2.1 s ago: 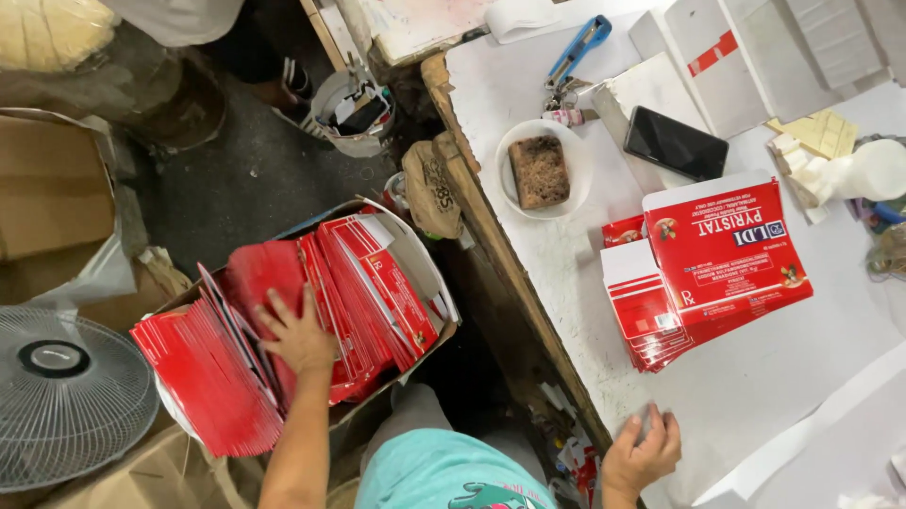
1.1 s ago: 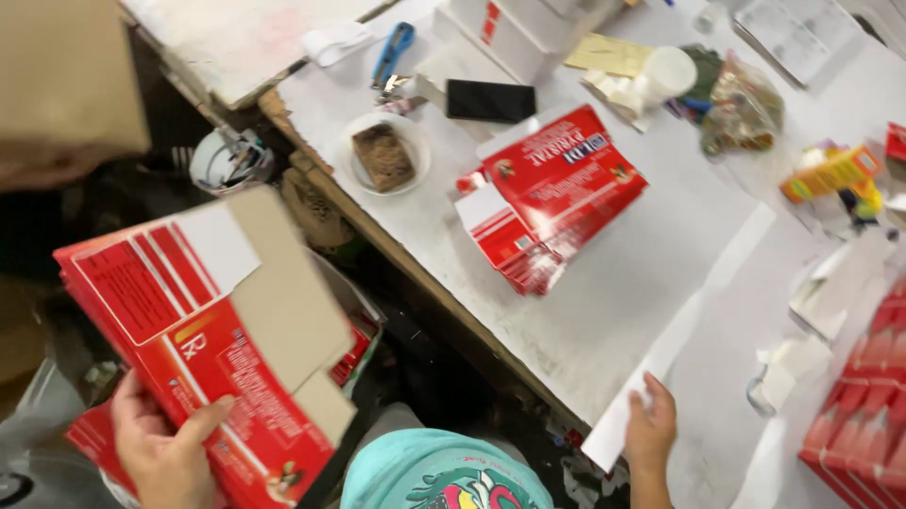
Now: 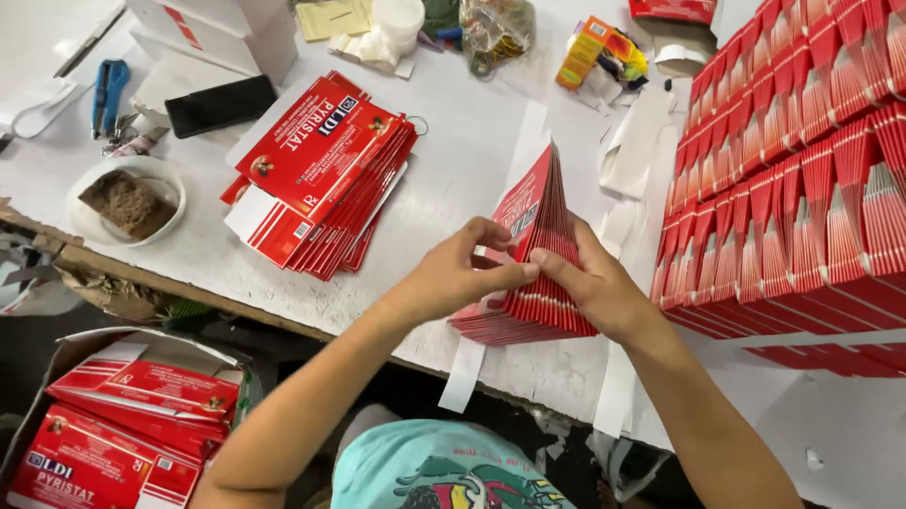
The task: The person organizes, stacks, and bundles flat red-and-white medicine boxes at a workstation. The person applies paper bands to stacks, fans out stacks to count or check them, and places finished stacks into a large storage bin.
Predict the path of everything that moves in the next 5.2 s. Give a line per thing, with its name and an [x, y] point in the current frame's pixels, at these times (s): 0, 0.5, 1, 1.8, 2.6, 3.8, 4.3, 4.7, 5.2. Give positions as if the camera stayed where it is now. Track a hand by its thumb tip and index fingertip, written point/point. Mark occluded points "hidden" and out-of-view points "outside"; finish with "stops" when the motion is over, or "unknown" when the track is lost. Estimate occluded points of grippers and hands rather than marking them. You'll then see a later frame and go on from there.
stack of flat red-and-white medicine boxes: [531, 262] [553, 241] [567, 243] [588, 247] [534, 241] [608, 239] [621, 243] [598, 247] [569, 220]
left hand: [528, 272]/[506, 240] [544, 277]/[536, 239] [555, 282]/[544, 230] [536, 290]/[543, 180] [261, 230]/[294, 207] [584, 298]/[570, 247] [595, 302]/[583, 237] [574, 293]/[571, 216] [418, 356]/[413, 309]
right hand: [543, 253]/[540, 219] [555, 257]/[554, 223] [556, 256]/[555, 218] [557, 255]/[554, 215] [577, 260]/[576, 229] [582, 243]/[560, 221] [593, 246]/[561, 226] [608, 280]/[572, 244] [576, 283]/[630, 267]

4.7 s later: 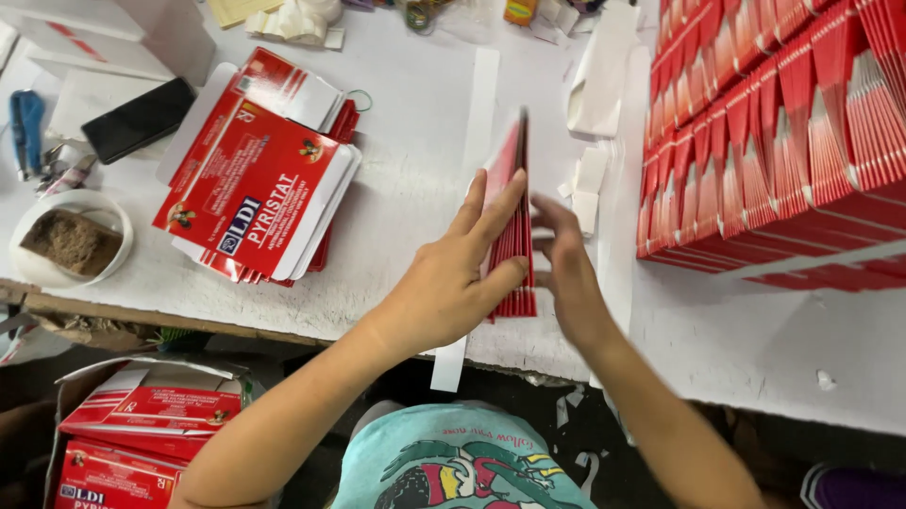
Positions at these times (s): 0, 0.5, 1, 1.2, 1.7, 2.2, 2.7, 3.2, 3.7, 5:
stack of flat red-and-white medicine boxes: [510, 233] [475, 205] [261, 157] [223, 137] stops
left hand: [521, 271]/[514, 182] [370, 359]/[359, 311] [195, 459]/[193, 447] [152, 484]/[123, 503] outside outside outside outside outside outside
right hand: [565, 248]/[534, 207] [537, 252]/[594, 226] [342, 146]/[354, 124] [327, 128]/[387, 89] [209, 190]/[203, 171] [119, 205]/[102, 185] [88, 223]/[74, 202] [100, 259]/[77, 234] [78, 253]/[52, 227] outside

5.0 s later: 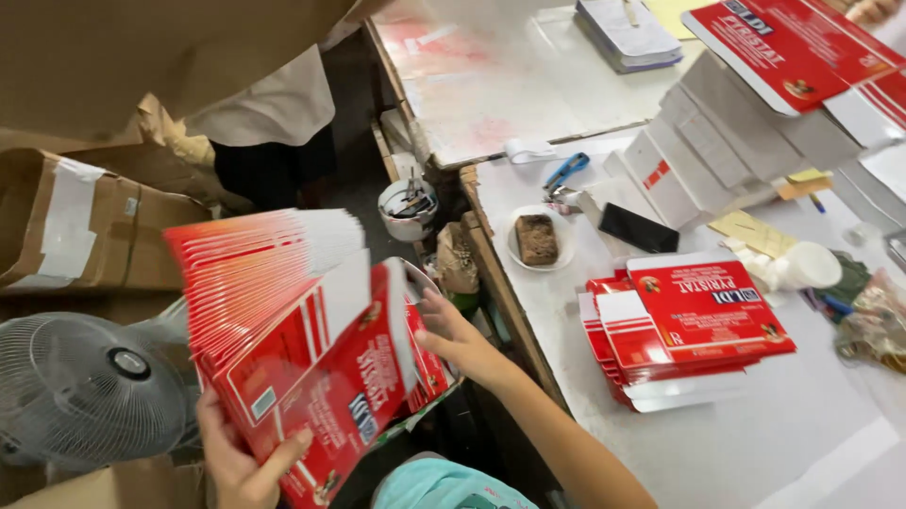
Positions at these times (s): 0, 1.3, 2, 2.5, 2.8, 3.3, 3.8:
thick stack of flat red-and-white medicine boxes: [297, 346] outside outside outside outside outside outside
left hand: [301, 434]/[232, 375] outside outside outside outside outside outside
right hand: [419, 336]/[426, 292] outside outside outside outside outside outside

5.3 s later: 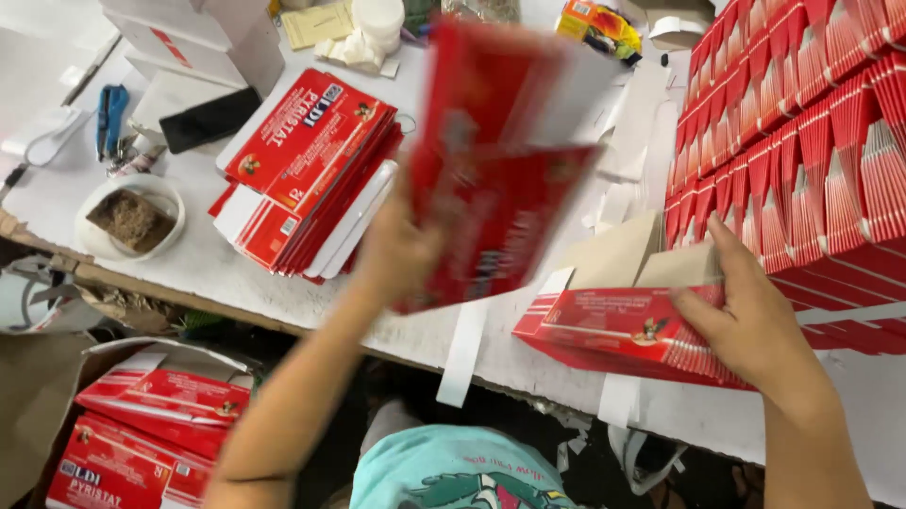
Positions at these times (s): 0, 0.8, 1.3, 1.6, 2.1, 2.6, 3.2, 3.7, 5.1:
thick stack of flat red-and-white medicine boxes: [637, 311] [618, 255] [695, 304] [729, 321] [738, 328] [744, 328] [703, 327] [629, 317] [680, 335]
small bunch of flat red medicine boxes: [495, 177] [310, 182] [310, 182] [310, 182] [310, 182] [310, 182] [310, 182] hidden hidden
small bunch of flat red medicine boxes: hidden hidden hidden hidden hidden hidden hidden [354, 126] [323, 157]
left hand: [452, 211]/[421, 143] [449, 196]/[440, 167] [654, 311]/[617, 249] [636, 294]/[670, 253] [652, 304]/[666, 258] [646, 307]/[669, 249] [647, 298]/[647, 271] [243, 190]/[237, 139] [632, 320]/[639, 287]
right hand: [677, 292]/[716, 219] [656, 291]/[696, 217] [660, 280]/[677, 218] [657, 281]/[679, 215] [657, 277]/[682, 213] [662, 280]/[686, 211] [665, 283]/[700, 206] [672, 281]/[686, 218] [646, 281]/[647, 239]

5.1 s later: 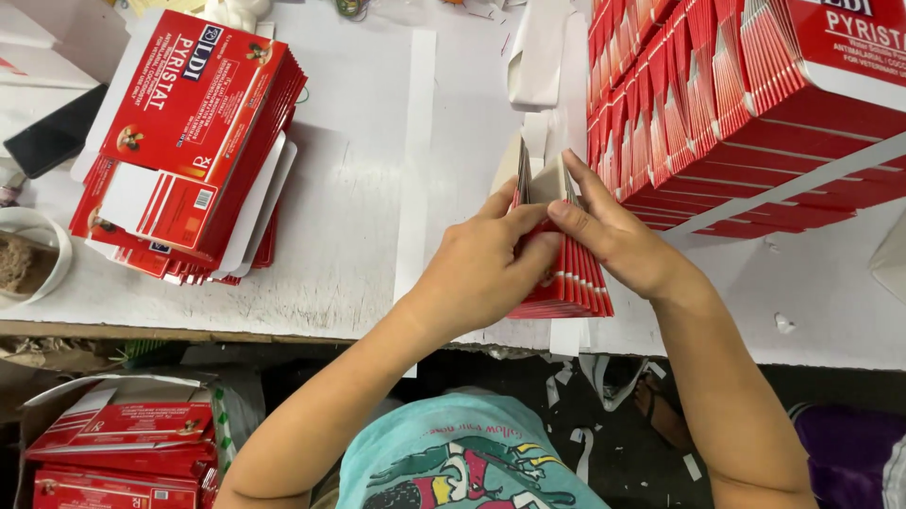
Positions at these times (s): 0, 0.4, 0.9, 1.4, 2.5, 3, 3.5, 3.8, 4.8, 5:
thick stack of flat red-and-white medicine boxes: [555, 254] [560, 258] [558, 263] [518, 249] [178, 127] [171, 132] stops
left hand: [549, 249]/[555, 212] [554, 248]/[555, 199] [578, 272]/[548, 205] [518, 281]/[496, 245] outside [147, 497]/outside outside [177, 495]/outside outside outside
right hand: [561, 205]/[566, 160] [562, 201]/[564, 158] [567, 199]/[568, 158] [599, 195]/[589, 155] [316, 109]/[321, 95] unknown

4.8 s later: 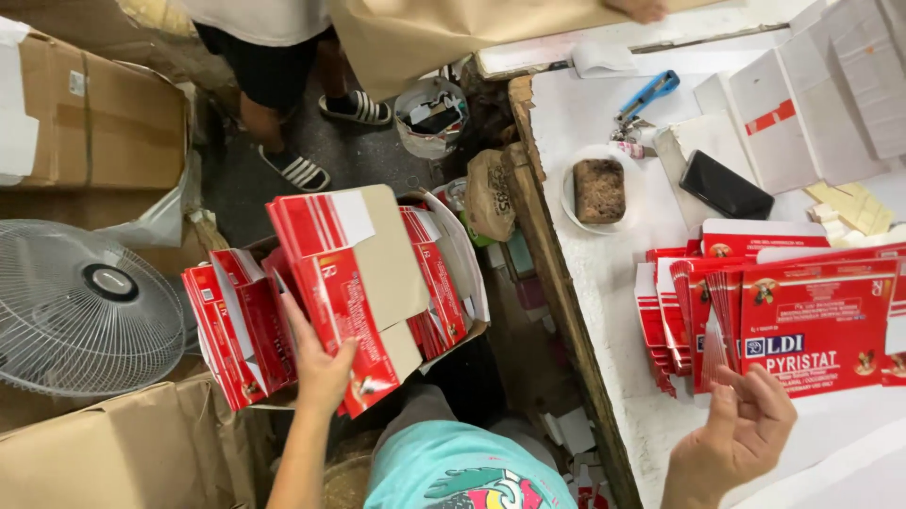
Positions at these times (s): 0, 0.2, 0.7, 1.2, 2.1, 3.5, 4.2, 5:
thick stack of flat red-and-white medicine boxes: [807, 325] [807, 325] [807, 325] [807, 325] [826, 311] outside stops
bunch of flat red medicine boxes with tan flaps: [354, 290] [396, 272] [415, 269] [422, 261] [419, 267] outside outside outside
left hand: [349, 335]/[282, 291] [394, 310]/[348, 268] [446, 288]/[385, 284] [451, 283]/[395, 284] [425, 279]/[389, 271] outside/[734, 477] [688, 455]/[707, 451] outside
right hand: [725, 386]/[751, 379] [728, 395]/[755, 386] [765, 431]/[801, 429] [742, 433]/[768, 425] [776, 324]/[790, 323] outside outside outside

